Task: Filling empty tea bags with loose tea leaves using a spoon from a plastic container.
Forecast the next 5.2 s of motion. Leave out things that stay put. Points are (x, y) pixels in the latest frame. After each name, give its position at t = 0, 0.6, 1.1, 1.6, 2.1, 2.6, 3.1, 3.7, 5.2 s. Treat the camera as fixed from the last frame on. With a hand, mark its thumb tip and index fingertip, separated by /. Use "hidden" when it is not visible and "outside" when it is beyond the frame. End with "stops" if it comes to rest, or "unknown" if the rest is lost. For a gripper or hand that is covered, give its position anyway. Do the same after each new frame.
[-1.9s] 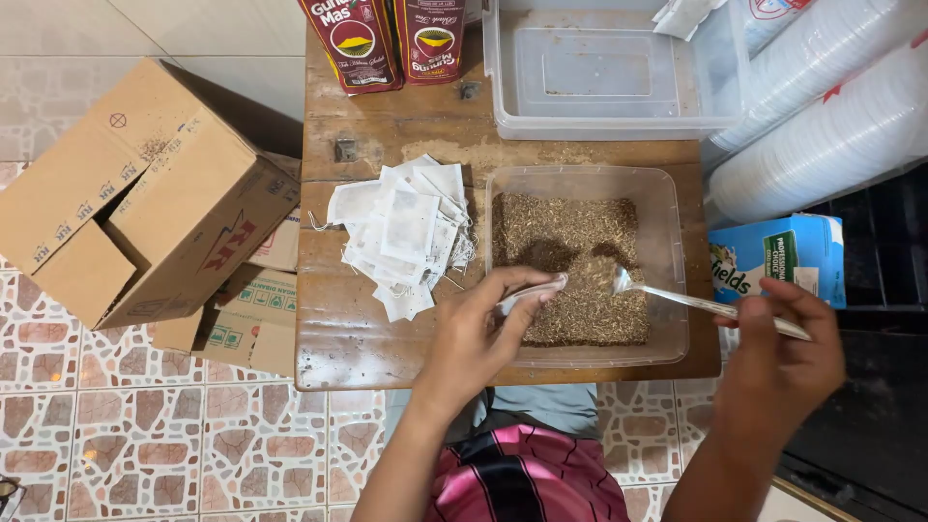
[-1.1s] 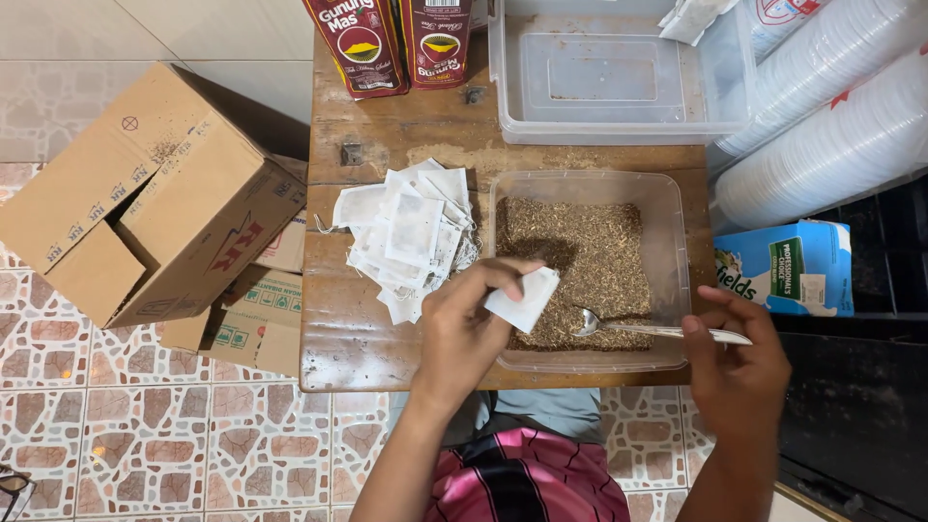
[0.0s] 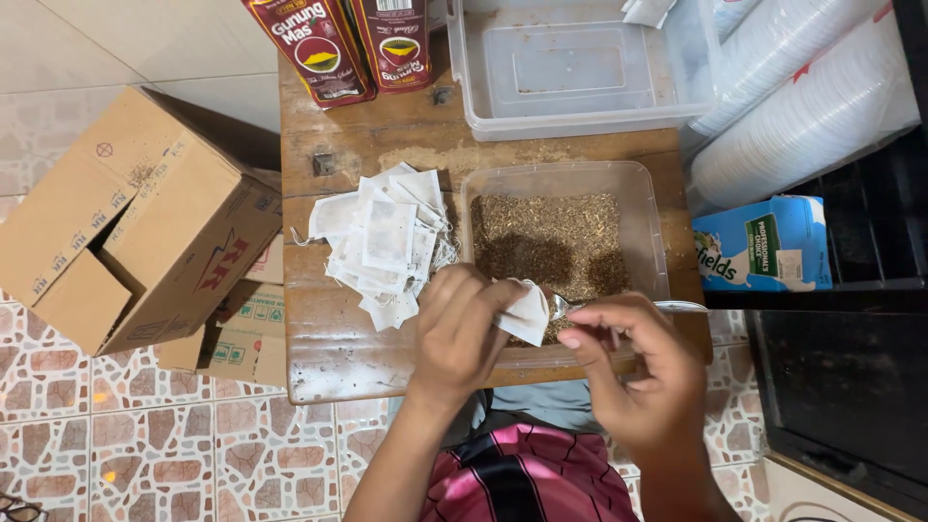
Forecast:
long metal spoon: (624, 306) (652, 305) (664, 307) (641, 307) (614, 325) (618, 312) (617, 300) (688, 299) (665, 353)
white drawstring tea bag: (525, 312) (537, 313) (553, 311) (503, 298) (497, 294) (496, 292) (499, 294) (522, 291) (533, 306)
left hand: (489, 291)/(515, 290) (534, 287)/(544, 262) (568, 316)/(551, 296) (549, 289)/(519, 286) (539, 277)/(512, 279) (536, 277)/(509, 279) (544, 280)/(515, 279) (490, 303)/(505, 284) (533, 305)/(531, 294)
right hand: (566, 334)/(571, 321) (556, 321)/(556, 318) (552, 327)/(556, 311) (696, 285)/(737, 265) (653, 338)/(669, 330) (669, 319)/(674, 314) (666, 300)/(647, 295) (787, 279)/(747, 300) (758, 360)/(707, 355)

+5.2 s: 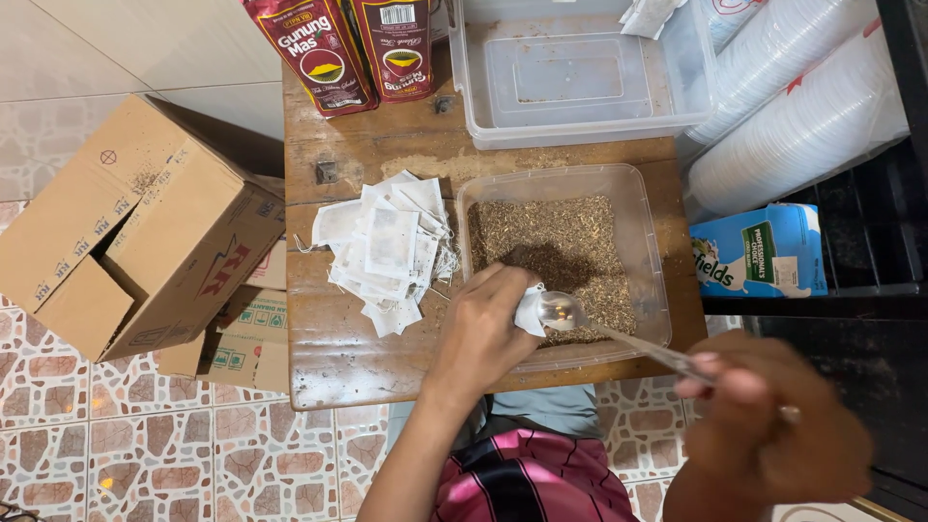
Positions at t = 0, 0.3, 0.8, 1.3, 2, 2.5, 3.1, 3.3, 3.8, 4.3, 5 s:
long metal spoon: (660, 355) (668, 291) (620, 312) (671, 301) (646, 313) (628, 342) (618, 305) (589, 318) (699, 293) (682, 301) (657, 349)
white drawstring tea bag: (531, 310) (500, 302) (494, 300) (503, 298) (528, 304) (533, 298) (492, 288) (499, 290) (518, 291) (535, 299) (541, 301)
left hand: (530, 309)/(529, 298) (537, 286)/(508, 288) (529, 279)/(509, 279) (531, 278)/(514, 282) (493, 311)/(519, 287) (544, 310)/(530, 278) (503, 286)/(491, 268) (505, 292)/(498, 274) (505, 303)/(517, 270) (525, 314)/(534, 280) (544, 325)/(539, 285)
right hand: (749, 362)/(700, 357) (760, 284)/(723, 292) (672, 305)/(646, 308) (744, 280)/(717, 296) (717, 293)/(678, 306) (689, 349)/(652, 349) (668, 298)/(645, 300) (620, 309)/(602, 312) (787, 278)/(753, 293) (775, 277)/(729, 294) (738, 385)/(708, 368)

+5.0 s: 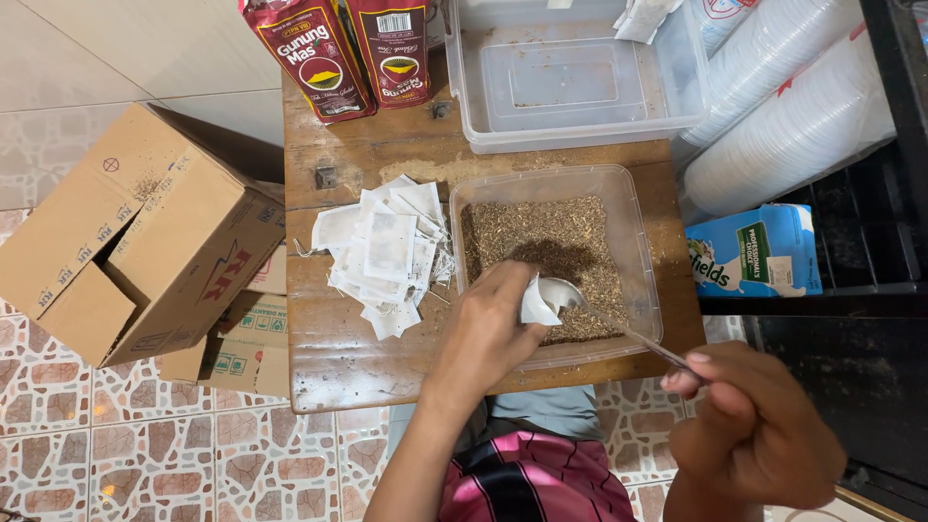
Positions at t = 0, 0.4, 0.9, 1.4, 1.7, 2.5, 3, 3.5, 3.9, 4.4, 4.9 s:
long metal spoon: (650, 347) (699, 289) (595, 310) (683, 293) (680, 299) (682, 286) (588, 290) (700, 296) (672, 302) (638, 344) (638, 357)
white drawstring tea bag: (538, 302) (513, 289) (502, 285) (508, 288) (529, 296) (506, 287) (476, 281) (523, 289) (535, 299) (538, 304) (535, 307)
left hand: (540, 325)/(535, 286) (523, 297)/(515, 274) (510, 294)/(504, 263) (506, 303)/(506, 268) (523, 316)/(522, 287) (534, 290)/(512, 269) (503, 271)/(483, 264) (520, 304)/(519, 268) (528, 314)/(530, 283) (541, 319)/(539, 279) (538, 318)/(525, 304)
right hand: (729, 381)/(701, 366) (785, 291)/(757, 291) (633, 291)/(614, 301) (772, 272)/(736, 290) (785, 277)/(736, 297) (779, 301)/(739, 300) (636, 280)/(614, 284) (799, 278)/(755, 292) (761, 283)/(722, 297) (693, 345)/(662, 347) (694, 388)/(673, 366)

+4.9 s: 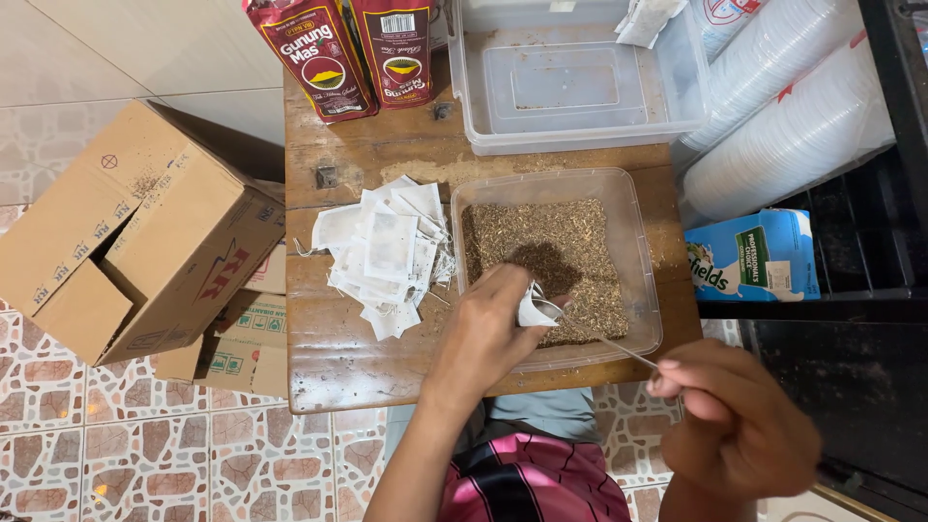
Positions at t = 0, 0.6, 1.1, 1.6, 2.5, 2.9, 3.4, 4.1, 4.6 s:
long metal spoon: (638, 358) (637, 313) (693, 303) (689, 296) (684, 313) (704, 324) (707, 324) (696, 309) (720, 315)
white drawstring tea bag: (535, 307) (536, 300) (553, 321) (558, 317) (555, 320) (554, 321) (554, 318) (556, 330) (556, 331)
left hand: (537, 319)/(525, 305) (584, 368)/(552, 285) (538, 304)/(548, 304) (548, 309)/(552, 299) (547, 309)/(552, 299) (543, 310)/(546, 298) (538, 306)/(543, 292) (545, 314)/(548, 299) (542, 315)/(548, 303)
right hand: (693, 389)/(673, 367) (706, 308)/(671, 309) (791, 286)/(745, 295) (773, 263)/(729, 282) (754, 285)/(713, 303) (817, 321)/(765, 322) (833, 337)/(779, 326) (786, 275)/(739, 307) (843, 283)/(782, 311)

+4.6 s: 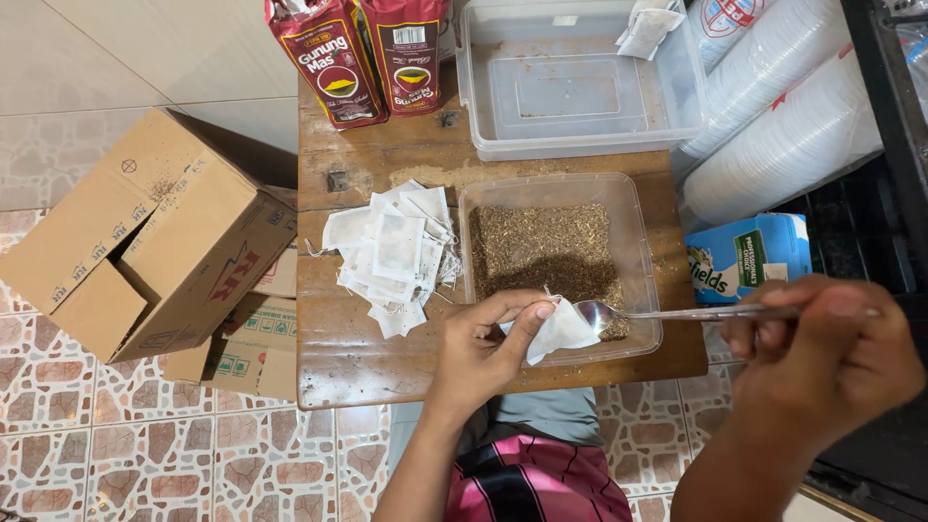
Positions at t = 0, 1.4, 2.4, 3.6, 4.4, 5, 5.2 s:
long metal spoon: (718, 313) (688, 276) (626, 292) (601, 290) (584, 292) (586, 287) (640, 284)
white drawstring tea bag: (558, 329) (512, 285) (530, 285) (520, 281) (501, 273) (506, 272) (513, 273)
left hand: (545, 313)/(551, 302) (498, 274)/(483, 263) (498, 287)/(512, 279) (526, 295)/(518, 260) (506, 288)/(507, 240) (508, 284)/(509, 239) (521, 279)/(518, 245)
right hand: (835, 280)/(778, 309) (771, 257)/(727, 274) (681, 289)/(692, 272) (632, 278)/(669, 282) (615, 291)/(600, 287) (622, 283)/(597, 283) (692, 276)/(671, 283)

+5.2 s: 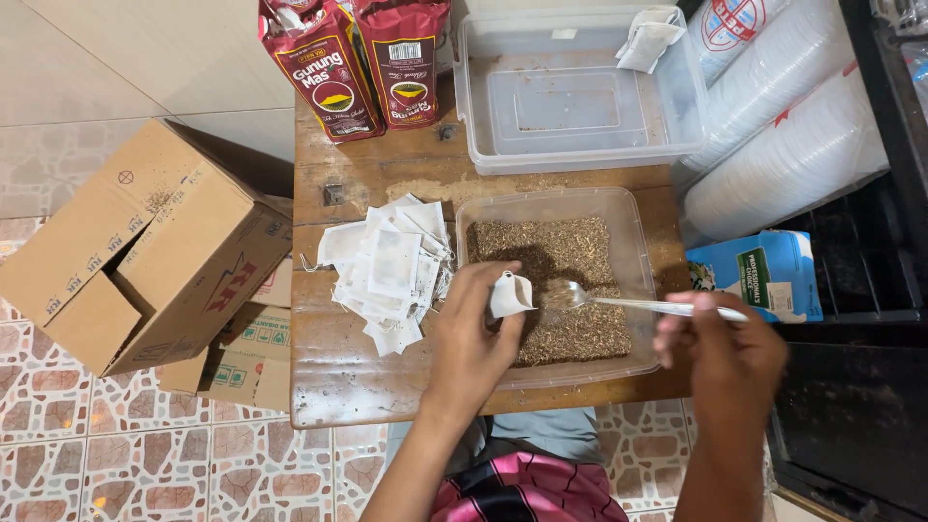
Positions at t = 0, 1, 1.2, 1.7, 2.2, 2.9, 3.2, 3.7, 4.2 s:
long metal spoon: (641, 304) (635, 339) (635, 342) (619, 354) (622, 287) (677, 319) (676, 329) (610, 350) (604, 359)
white drawstring tea bag: (510, 294) (529, 300) (526, 301) (520, 308) (515, 311) (510, 310) (521, 309) (519, 300) (520, 311)
left hand: (518, 301)/(516, 266) (538, 317)/(525, 276) (538, 318)/(523, 280) (540, 314)/(520, 291) (541, 309)/(517, 290) (528, 299)/(513, 289) (523, 309)/(521, 293) (528, 307)/(520, 296) (537, 311)/(526, 303)
right hand: (695, 298)/(673, 304) (679, 338)/(652, 331) (684, 353)/(659, 339) (665, 364)/(637, 350) (653, 302)/(637, 294) (724, 317)/(704, 318) (744, 321)/(718, 322) (692, 413)/(646, 389) (671, 395)/(635, 383)

